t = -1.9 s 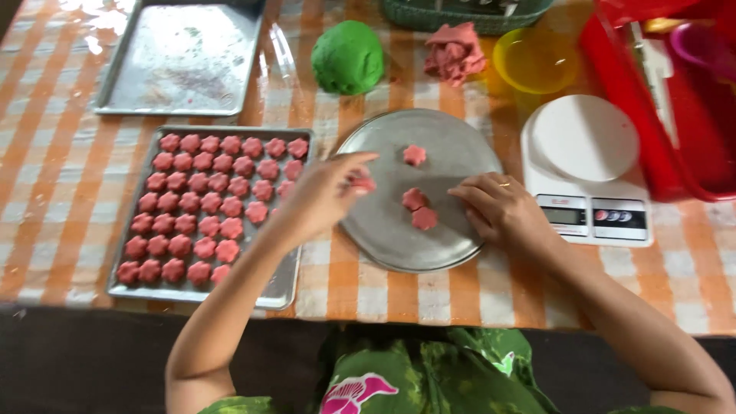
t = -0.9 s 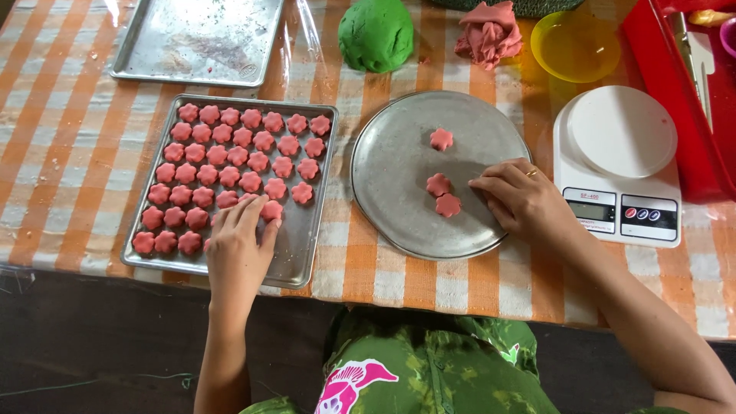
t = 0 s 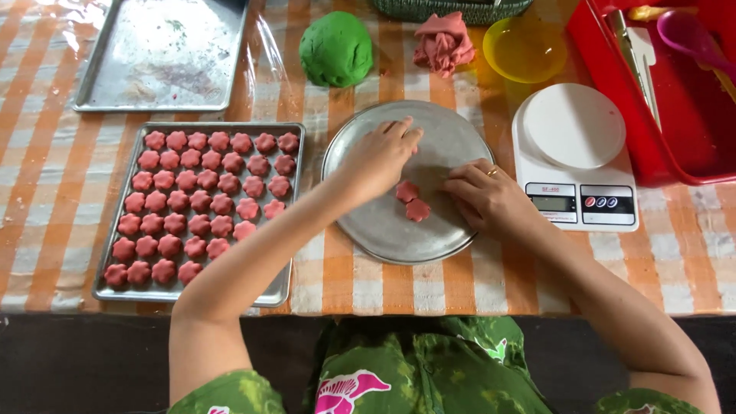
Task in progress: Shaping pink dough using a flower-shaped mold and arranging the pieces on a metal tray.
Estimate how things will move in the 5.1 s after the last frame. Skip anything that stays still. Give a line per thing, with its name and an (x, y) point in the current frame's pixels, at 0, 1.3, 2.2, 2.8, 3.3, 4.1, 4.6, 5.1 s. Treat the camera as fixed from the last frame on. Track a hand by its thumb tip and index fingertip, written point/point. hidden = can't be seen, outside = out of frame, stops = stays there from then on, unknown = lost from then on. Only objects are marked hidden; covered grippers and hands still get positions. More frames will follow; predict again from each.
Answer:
pink flower-shaped dough piece: (406, 191) (406, 191) (406, 191) (406, 201) (246, 254) (243, 256) stops
pink flower-shaped dough piece: (417, 210) (417, 210) (417, 210) (417, 210) (417, 210) (417, 210) (353, 226) (283, 243)
left hand: (400, 156)/(408, 155) (274, 227)/(274, 224) (385, 201)/(407, 189) (401, 212)/(418, 197) (237, 257)/(246, 243) (293, 231)/(300, 212) (413, 222)/(425, 217) (286, 246)/(287, 239)

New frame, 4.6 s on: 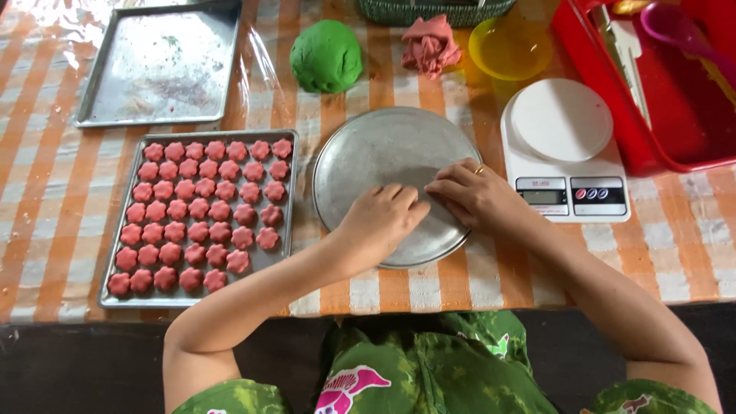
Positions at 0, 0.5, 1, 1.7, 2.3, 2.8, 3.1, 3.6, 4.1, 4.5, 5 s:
pink flower-shaped dough piece: (346, 228) (277, 245) (265, 258) stops
large pink dough lump: (430, 46) (430, 46) (430, 46) (430, 46) (430, 46) (449, 41) (425, 50) (447, 65) (415, 15) (412, 56) (414, 51)
metal knife: (616, 58) (616, 58) (616, 58) (616, 58) (616, 58) (616, 58) (616, 58) (616, 58) (644, 109) (655, 140) hidden
left hand: (403, 219)/(415, 213) (278, 248)/(279, 240) (264, 266)/(263, 259) (302, 291)/(288, 270) (363, 178)/(372, 156) (447, 56)/(437, 24) (403, 58)/(414, 37) (461, 80)/(434, 44) (407, 1)/(407, 2) (403, 38)/(394, 25) (389, 31)/(393, 36)
right hand: (437, 197)/(427, 190) (440, 195)/(425, 189) (438, 196)/(426, 189) (438, 195)/(426, 188) (435, 195)/(425, 186) (441, 193)/(430, 188) (439, 197)/(426, 186) (658, 75)/(658, 72) (633, 94)/(651, 113) (649, 99)/(645, 114) (648, 102)/(648, 117)

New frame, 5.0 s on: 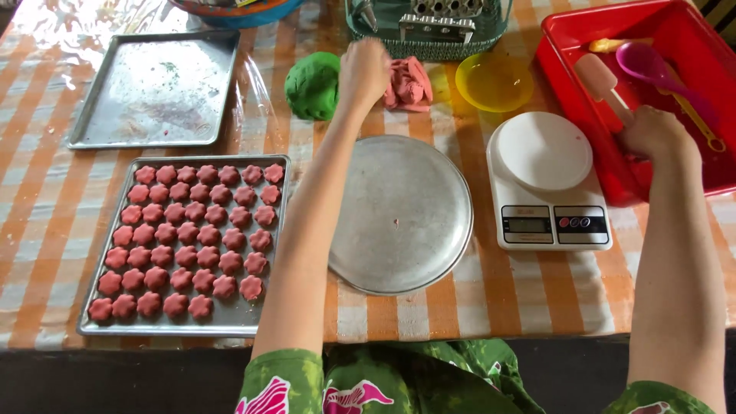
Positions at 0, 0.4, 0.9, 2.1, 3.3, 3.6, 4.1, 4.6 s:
large pink dough lump: (407, 84) (414, 80) (415, 72) (414, 82) (409, 79) (409, 81) (399, 81) (392, 81)
left hand: (383, 65)/(387, 70) (391, 81)/(398, 85) (424, 78)/(407, 51) (414, 69)/(403, 71) (431, 116)/(433, 114) outside/(411, 35) (435, 63)/(430, 51) (454, 63)/(454, 36)
right hand: (628, 137)/(628, 151) (628, 131)/(631, 143) (629, 140)/(632, 146) (644, 135)/(640, 143) (640, 128)/(633, 141) (637, 124)/(632, 139) (640, 124)/(637, 132) (640, 123)/(633, 127)

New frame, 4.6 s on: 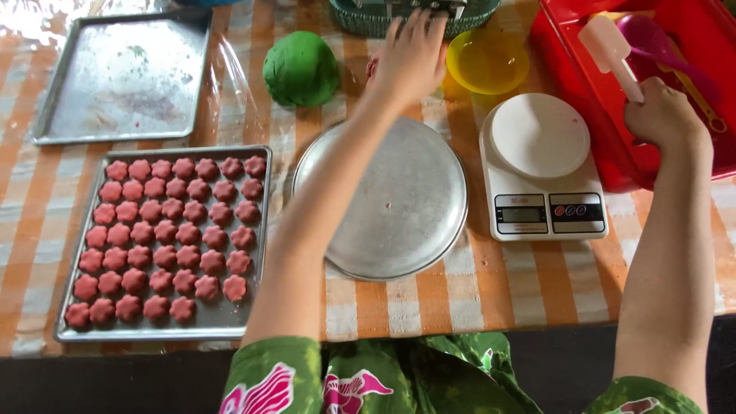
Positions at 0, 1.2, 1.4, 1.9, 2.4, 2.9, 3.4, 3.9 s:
large pink dough lump: (377, 67) (411, 69) (409, 65) (406, 67) (403, 72) (394, 79) stops
small pink dough chunk: hidden hidden hidden hidden hidden outside (550, 125) (529, 124)
white spatula: (629, 83) (397, 79) (393, 75) (395, 88) (393, 83) (410, 71) (658, 62) (632, 117)
left hand: (443, 46)/(443, 15) (389, 87)/(374, 71) (380, 90)/(377, 94) (375, 89)/(374, 93) (364, 97)/(368, 101) (408, 19)/outside (534, 137)/(553, 121) (496, 154)/(518, 122)
right hand: (639, 106)/(632, 110) (418, 115)/(407, 69) (411, 106)/(405, 64) (410, 106)/(400, 81) (414, 110)/(401, 74) (420, 85)/(413, 51) (655, 96)/(663, 78) (512, 129)/(519, 102)

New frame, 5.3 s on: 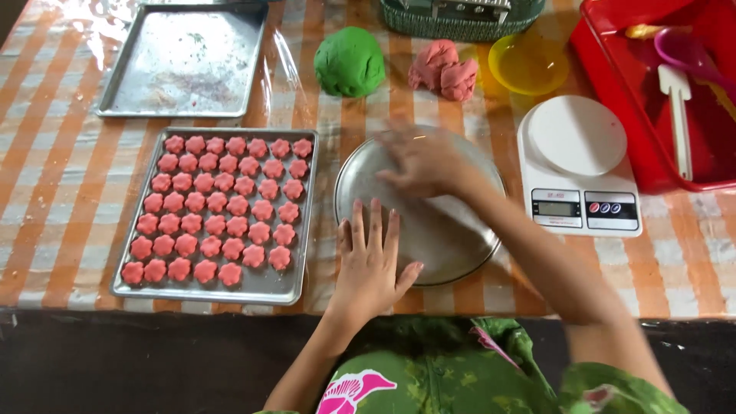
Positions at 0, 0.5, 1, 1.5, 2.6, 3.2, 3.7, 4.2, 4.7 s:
right hand: (378, 177)/(376, 138) (458, 171)/(456, 139) (414, 231)/(399, 194) (401, 217)/(385, 179) (356, 221)/(360, 171) (366, 223)/(372, 171) (408, 225)/(402, 211) (424, 216)/(401, 178) (386, 216)/(384, 200)

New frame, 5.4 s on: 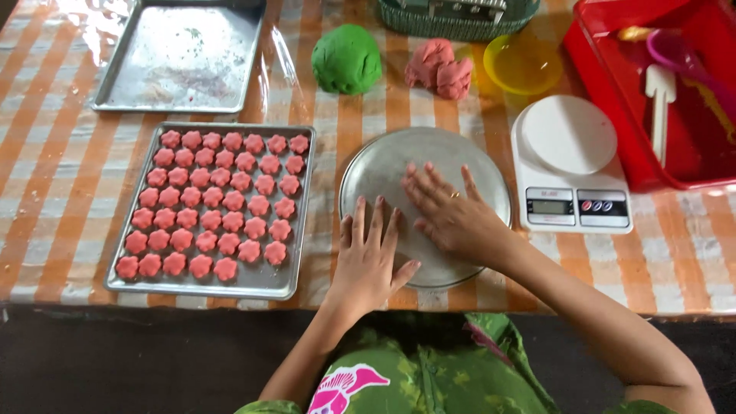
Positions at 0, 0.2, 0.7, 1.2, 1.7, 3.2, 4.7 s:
right hand: (415, 224)/(403, 184) (399, 169)/(391, 132) (381, 181)/(375, 154) (440, 205)/(424, 187) (424, 181)/(391, 139) (375, 197)/(384, 154) (376, 185)/(371, 156)

